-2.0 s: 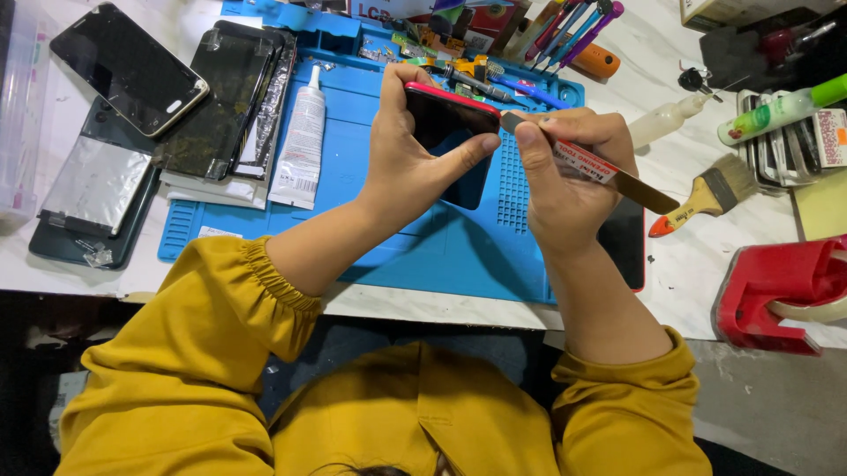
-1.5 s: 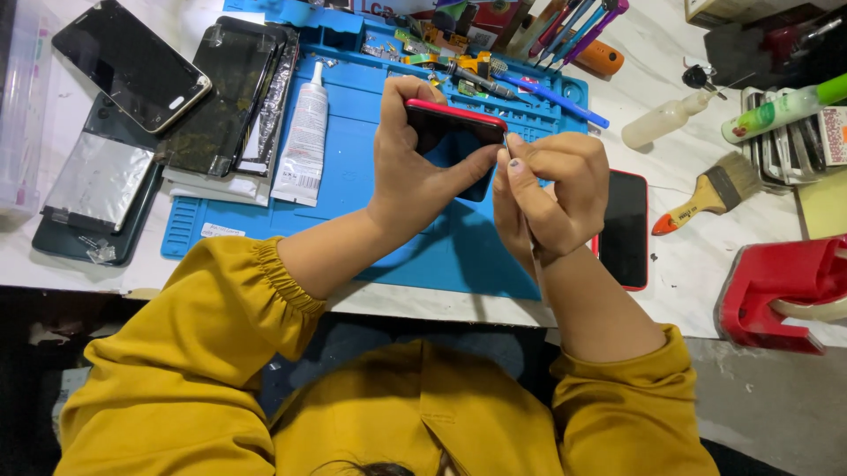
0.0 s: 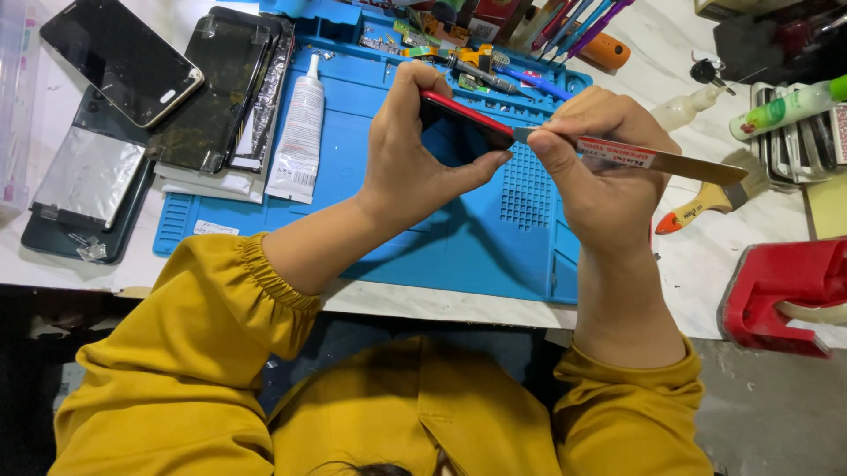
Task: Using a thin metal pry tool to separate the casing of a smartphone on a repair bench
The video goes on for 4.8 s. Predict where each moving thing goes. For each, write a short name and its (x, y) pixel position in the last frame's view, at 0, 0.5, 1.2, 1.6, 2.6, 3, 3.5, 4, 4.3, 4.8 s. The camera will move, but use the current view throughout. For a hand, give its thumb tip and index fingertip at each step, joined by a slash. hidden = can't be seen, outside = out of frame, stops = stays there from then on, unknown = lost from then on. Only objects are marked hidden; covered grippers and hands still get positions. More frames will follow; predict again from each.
thin metal pry tool with red and white label: (625, 155) (632, 157) (628, 163) (550, 211) (607, 162) (556, 205) (589, 181) (609, 151) (625, 162) (577, 203)
left hand: (505, 152)/(442, 100) (511, 159)/(454, 106) (513, 160)/(451, 108) (505, 148)/(453, 102) (502, 145)/(433, 91) (498, 140)/(431, 95) (495, 144)/(416, 86) (501, 148)/(426, 85) (507, 163)/(440, 96) (499, 150)/(437, 103)
right hand: (536, 133)/(556, 132) (538, 136)/(558, 141) (527, 131)/(548, 143) (528, 132)/(516, 146) (533, 133)/(564, 127) (519, 143)/(530, 154) (517, 141)/(543, 145) (529, 135)/(553, 130) (541, 146)/(558, 140) (513, 151)/(519, 159)

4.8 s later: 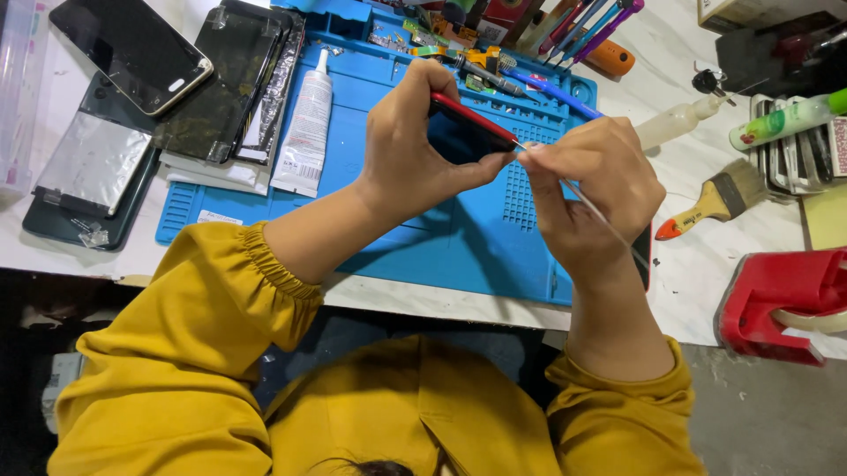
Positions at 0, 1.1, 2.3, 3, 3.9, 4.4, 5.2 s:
thin metal pry tool with red and white label: (586, 204) (639, 142) (576, 223) (627, 134) (589, 180) (530, 224) (571, 190)
left hand: (509, 150)/(450, 101) (514, 170)/(455, 103) (510, 160)/(451, 104) (513, 162)/(451, 102) (487, 125)/(444, 93) (500, 151)/(435, 107) (497, 134)/(439, 93)
right hand: (525, 150)/(530, 158) (560, 145)/(568, 135) (516, 157)/(521, 161) (554, 137)/(559, 131) (536, 142)/(561, 144) (514, 162)/(519, 178) (528, 144)/(545, 151)

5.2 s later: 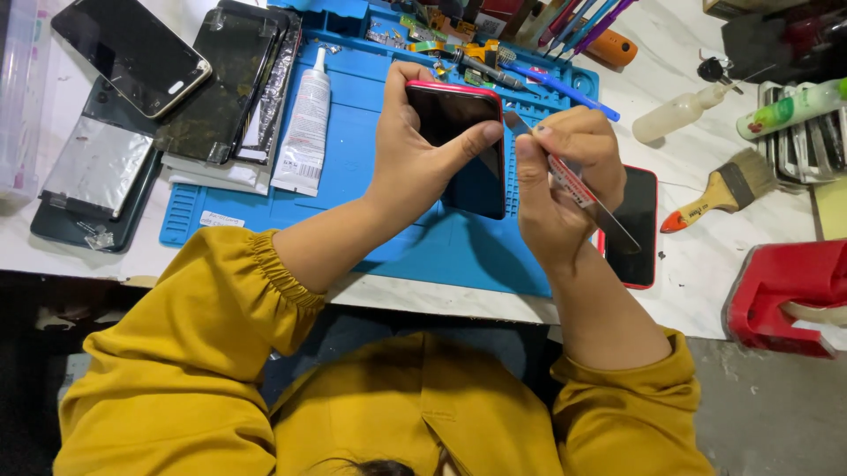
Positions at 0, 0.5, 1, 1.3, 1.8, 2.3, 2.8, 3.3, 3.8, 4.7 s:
red-edged smartphone: (461, 140) (463, 143) (462, 141) (445, 126) (416, 92) (452, 95) (483, 145) (474, 155) (471, 153) (432, 143)
thin metal pry tool with red and white label: (572, 184) (566, 188) (594, 149) (606, 123) (558, 161) (547, 169) (587, 166) (637, 171) (628, 180) (583, 153)
left hand: (496, 129)/(437, 89) (497, 134)/(441, 95) (499, 132)/(440, 90) (458, 82)/(409, 60) (353, 4)/(404, 22) (459, 66)/outside (492, 166)/(494, 61) (504, 171)/(495, 121) (505, 171)/(489, 125) (450, 123)/(462, 140)
right hand: (527, 138)/(544, 145) (526, 138)/(541, 146) (536, 120)/(555, 119) (556, 100)/(570, 97) (489, 165)/(512, 158) (494, 132)/(497, 145) (525, 127)/(540, 141) (569, 141)/(578, 132) (550, 147)/(569, 142) (514, 145)/(517, 148)

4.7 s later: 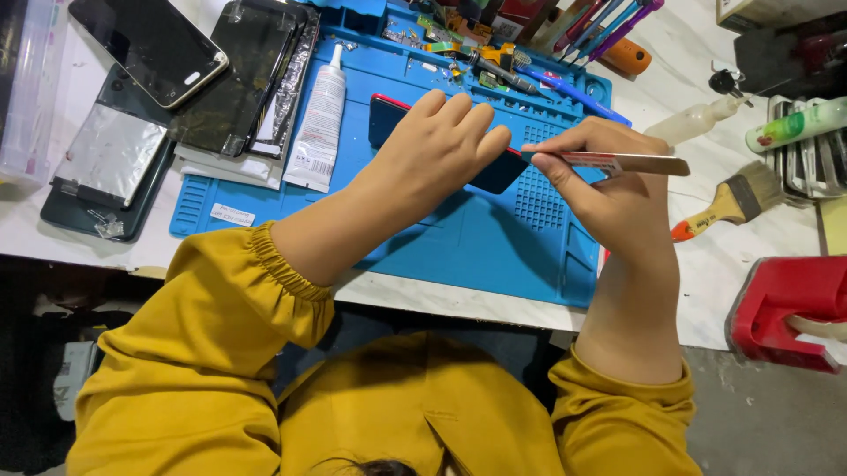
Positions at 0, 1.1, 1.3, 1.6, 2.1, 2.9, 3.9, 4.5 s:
red-edged smartphone: (447, 145) (441, 150) (441, 148) (442, 149) (442, 149) (441, 148) (446, 148) (505, 150)
thin metal pry tool with red and white label: (602, 161) (506, 203) (571, 158) (586, 133) (593, 138) (513, 205) (633, 144) (659, 194)
left hand: (466, 126)/(478, 143) (469, 140)/(470, 152) (465, 186)/(472, 149) (465, 177)/(473, 147) (466, 181)/(476, 145) (495, 181)/(472, 142) (474, 184)/(475, 142) (535, 180)/(499, 126)
right hand: (532, 150)/(535, 153) (511, 152)/(512, 179) (515, 152)/(525, 163) (523, 145)/(536, 146) (525, 146)/(532, 142) (517, 159)/(514, 174) (571, 133)/(576, 131) (597, 161)/(604, 159)

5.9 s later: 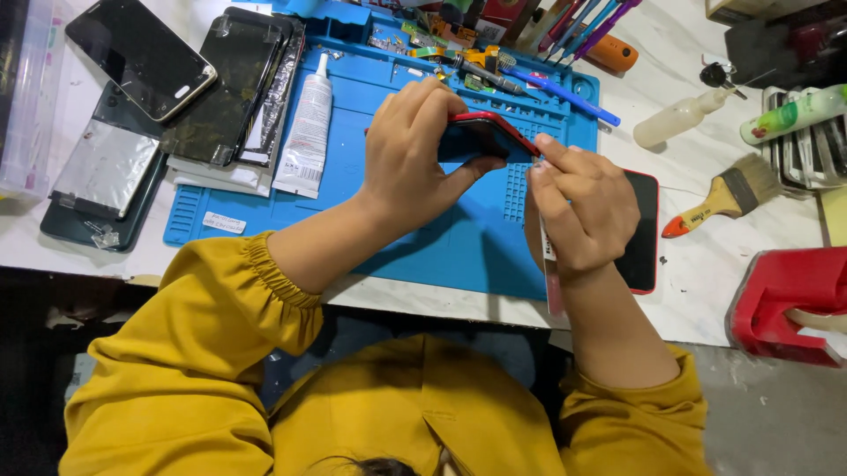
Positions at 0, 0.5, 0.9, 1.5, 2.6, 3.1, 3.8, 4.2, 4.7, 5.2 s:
red-edged smartphone: (471, 138) (477, 143) (484, 165) (476, 163) (470, 161) (468, 158) (472, 159) (471, 160) (461, 153) (454, 144)
thin metal pry tool with red and white label: (548, 245) (635, 178) (630, 207) (584, 227) (593, 200) (594, 175) (597, 182) (597, 188) (592, 181) (581, 175)
left hand: (506, 154)/(458, 122) (509, 164)/(470, 125) (499, 168)/(477, 103) (493, 153)/(477, 117) (499, 163)/(463, 120) (497, 153)/(462, 119) (500, 157)/(465, 118) (501, 156)/(464, 119) (496, 148)/(459, 104) (482, 127)/(446, 85)
right hand: (544, 165)/(530, 179) (567, 169)/(577, 163) (559, 182)/(572, 173) (524, 176)/(536, 176) (523, 158)/(537, 157) (526, 158)/(535, 156) (526, 166)/(535, 161) (525, 167)/(535, 161) (543, 161)/(551, 156) (533, 156)/(552, 146)

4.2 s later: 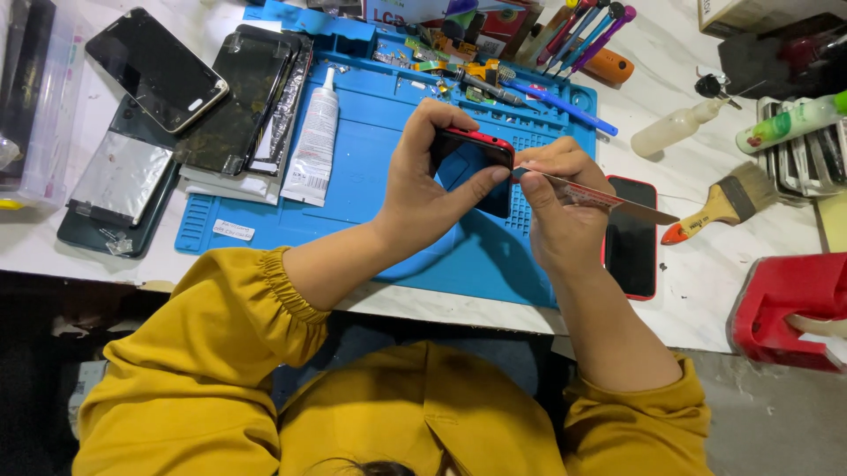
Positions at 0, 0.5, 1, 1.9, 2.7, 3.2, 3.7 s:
red-edged smartphone: (472, 169) (463, 163) (457, 155) (462, 160) (460, 160) (455, 153) (456, 153)
thin metal pry tool with red and white label: (594, 196) (590, 190) (579, 184) (566, 210) (512, 239) (518, 233) (554, 207)
left hand: (502, 166)/(466, 131) (497, 158)/(461, 116) (483, 138)/(448, 99) (487, 145)/(453, 109) (487, 151)/(454, 118) (486, 143)/(447, 106) (480, 143)/(437, 112)
right hand: (525, 176)/(534, 170) (542, 170)/(550, 165) (532, 165)/(550, 156) (521, 177)/(534, 168) (507, 179)/(493, 182) (507, 171)/(495, 179) (515, 167)/(511, 172)

